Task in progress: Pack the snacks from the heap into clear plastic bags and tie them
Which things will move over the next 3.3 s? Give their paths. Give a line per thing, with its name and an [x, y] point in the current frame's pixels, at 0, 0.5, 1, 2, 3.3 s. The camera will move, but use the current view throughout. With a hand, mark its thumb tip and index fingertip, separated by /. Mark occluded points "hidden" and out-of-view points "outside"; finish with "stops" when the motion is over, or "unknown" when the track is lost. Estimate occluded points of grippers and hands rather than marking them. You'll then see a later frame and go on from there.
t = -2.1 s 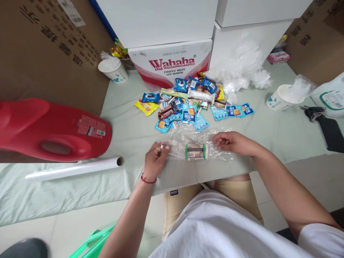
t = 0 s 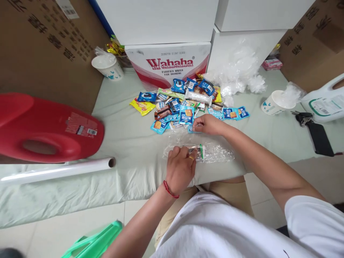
clear plastic wrap sheet: [198, 149] [195, 152] [193, 153] [207, 156] [192, 175]
left hand: [193, 157]/[197, 150] [186, 161]/[192, 164] [171, 136]/[167, 128] [194, 161]/[199, 148] [187, 173]/[196, 175]
right hand: [194, 131]/[195, 132] [197, 160]/[186, 155] [198, 165]/[184, 160] [219, 145]/[208, 142] [184, 146]/[185, 146]

